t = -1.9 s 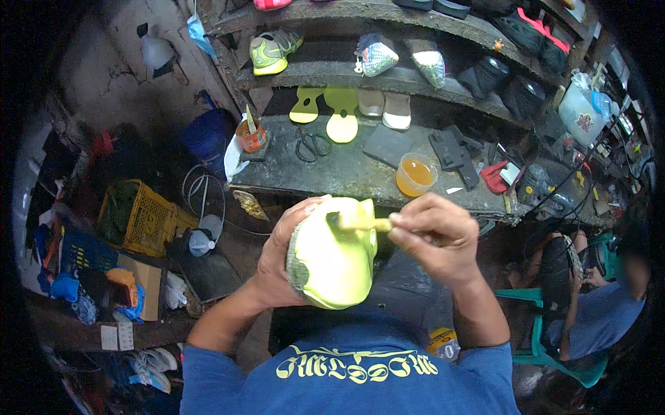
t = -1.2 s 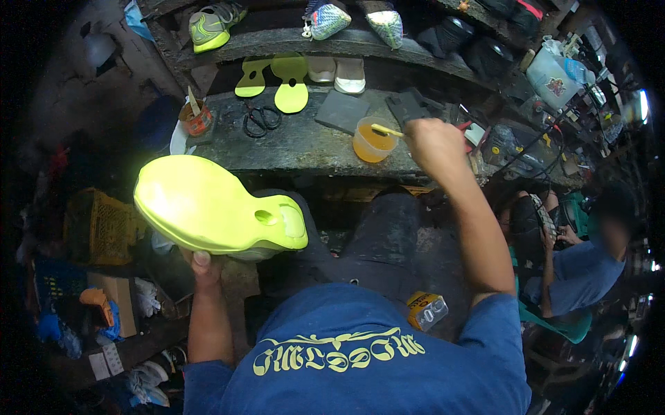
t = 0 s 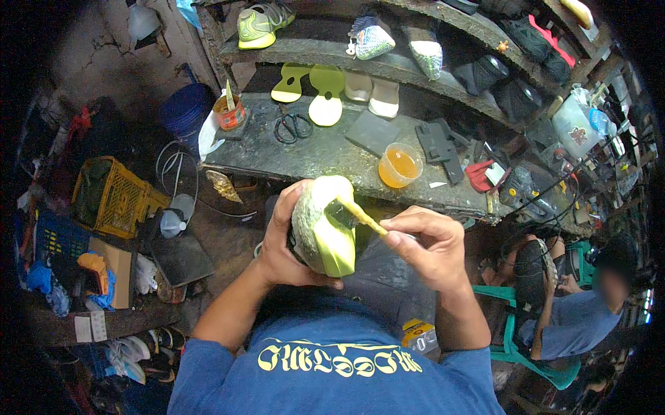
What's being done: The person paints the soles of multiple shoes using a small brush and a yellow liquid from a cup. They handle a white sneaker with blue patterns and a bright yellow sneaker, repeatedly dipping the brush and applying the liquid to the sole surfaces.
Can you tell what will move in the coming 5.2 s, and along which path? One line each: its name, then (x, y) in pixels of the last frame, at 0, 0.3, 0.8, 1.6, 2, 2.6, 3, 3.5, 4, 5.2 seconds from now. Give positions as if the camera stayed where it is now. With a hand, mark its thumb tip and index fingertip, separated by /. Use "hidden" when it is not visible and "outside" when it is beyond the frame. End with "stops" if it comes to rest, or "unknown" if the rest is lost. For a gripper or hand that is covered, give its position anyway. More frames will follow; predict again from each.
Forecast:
grey sneaker with neon yellow sole: (324, 228) (319, 236) (312, 233) (315, 257) (317, 270) (328, 253) (339, 231) (332, 216) (309, 206) (289, 209)
small yellow-coated brush: (368, 221) (390, 226) (395, 240) (398, 255) (404, 256) (412, 232) (410, 217) (392, 246) (338, 232) (414, 169)
left hand: (334, 284)/(313, 186) (328, 278)/(316, 205) (311, 272)/(315, 211) (305, 306)/(323, 219) (300, 320)/(331, 222) (308, 322)/(347, 199) (327, 310)/(337, 178) (327, 298)/(323, 162) (240, 192)/(292, 136) (284, 204)/(286, 154)
right hand: (386, 238)/(383, 224) (405, 240)/(409, 224) (411, 249)/(414, 235) (420, 257)/(419, 244) (425, 252)/(427, 237) (431, 232)/(437, 217) (425, 223)/(436, 208) (415, 240)/(420, 229) (384, 213)/(381, 201) (426, 191)/(423, 187)

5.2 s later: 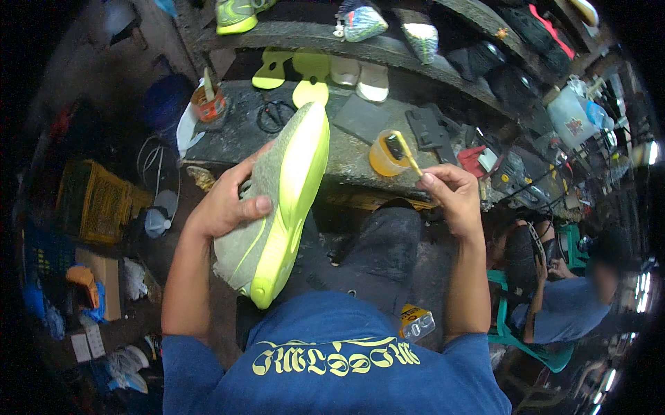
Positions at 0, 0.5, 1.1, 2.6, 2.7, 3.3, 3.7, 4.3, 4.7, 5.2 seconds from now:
grey sneaker with neon yellow sole: (279, 207) (310, 209) (313, 212) (320, 200) (321, 200) (324, 212) (331, 217) (314, 206) (298, 204) (286, 209)
small yellow-coated brush: (409, 158) (404, 168) (411, 164) (411, 190) (411, 190) (408, 205) (406, 198) (408, 148) (401, 135) (390, 144)
left hand: (273, 204)/(271, 146) (296, 250)/(298, 145) (293, 261)/(301, 150) (321, 225)/(313, 128) (322, 224)/(313, 128) (330, 219)/(328, 136) (336, 203)/(343, 145) (280, 161)/(327, 164) (266, 159)/(316, 156) (272, 151)/(314, 136)
right hand: (422, 181)/(418, 177) (415, 190)/(419, 174) (420, 186)/(425, 170) (431, 205)/(437, 190) (431, 206)/(437, 191) (429, 214)/(436, 198) (422, 207)/(433, 192) (412, 164)/(414, 156) (413, 149)/(415, 142) (399, 169)/(401, 162)

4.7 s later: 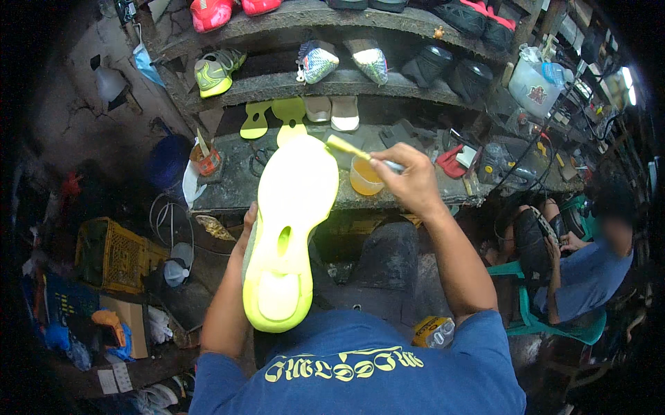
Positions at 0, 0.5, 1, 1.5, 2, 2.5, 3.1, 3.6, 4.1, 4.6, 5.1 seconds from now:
grey sneaker with neon yellow sole: (288, 230) (279, 237) (251, 243) (259, 243) (272, 237) (263, 233) (266, 237) (275, 238) (285, 245) (286, 260) (286, 265)
small yellow-coated brush: (362, 155) (353, 165) (382, 162) (391, 166) (377, 204) (331, 253) (328, 250) (329, 247) (346, 197) (342, 185) (338, 206)
left hand: (254, 197)/(297, 189) (257, 190)/(294, 172) (212, 233)/(257, 216) (218, 253)/(246, 235) (245, 253)/(249, 216) (256, 265)/(236, 218) (266, 278)/(241, 221) (276, 279)/(255, 224) (267, 257)/(277, 210) (255, 244)/(297, 222) (260, 242)/(302, 226)
right hand: (374, 164)/(376, 158) (365, 184)/(366, 178) (398, 165)/(400, 163) (401, 177)/(404, 173) (394, 222)/(390, 215) (357, 269)/(349, 254) (357, 267)/(348, 251) (356, 263)/(347, 245) (363, 213)/(360, 199) (360, 191)/(356, 178) (358, 206)/(355, 196)

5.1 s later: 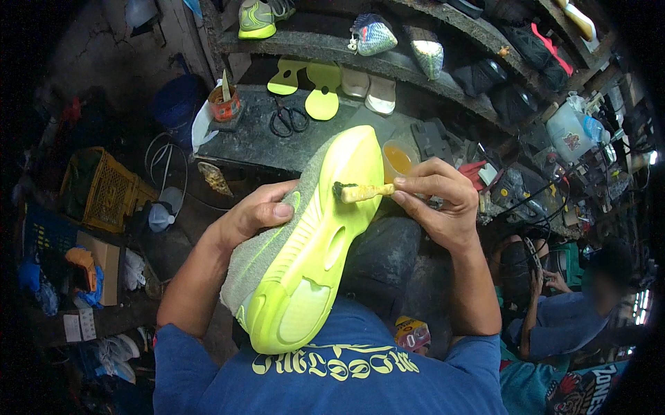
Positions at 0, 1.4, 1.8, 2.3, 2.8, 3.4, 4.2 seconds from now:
grey sneaker with neon yellow sole: (304, 241) (306, 243) (306, 239) (300, 189) (279, 156) (283, 160) (288, 166)
small yellow-coated brush: (376, 191) (361, 233) (356, 245) (361, 252) (368, 207) (365, 220) (363, 236)
left hand: (288, 210)/(327, 201) (293, 211)/(331, 196) (294, 207)/(330, 194) (267, 185)/(293, 144) (257, 188)/(246, 115) (260, 180)/(255, 117) (256, 160)/(262, 116)
right hand: (396, 196)/(397, 184) (385, 225)/(386, 211) (379, 236)/(376, 221) (378, 259)/(377, 239) (385, 232)/(385, 211) (381, 241)/(380, 222) (384, 255)/(383, 236)

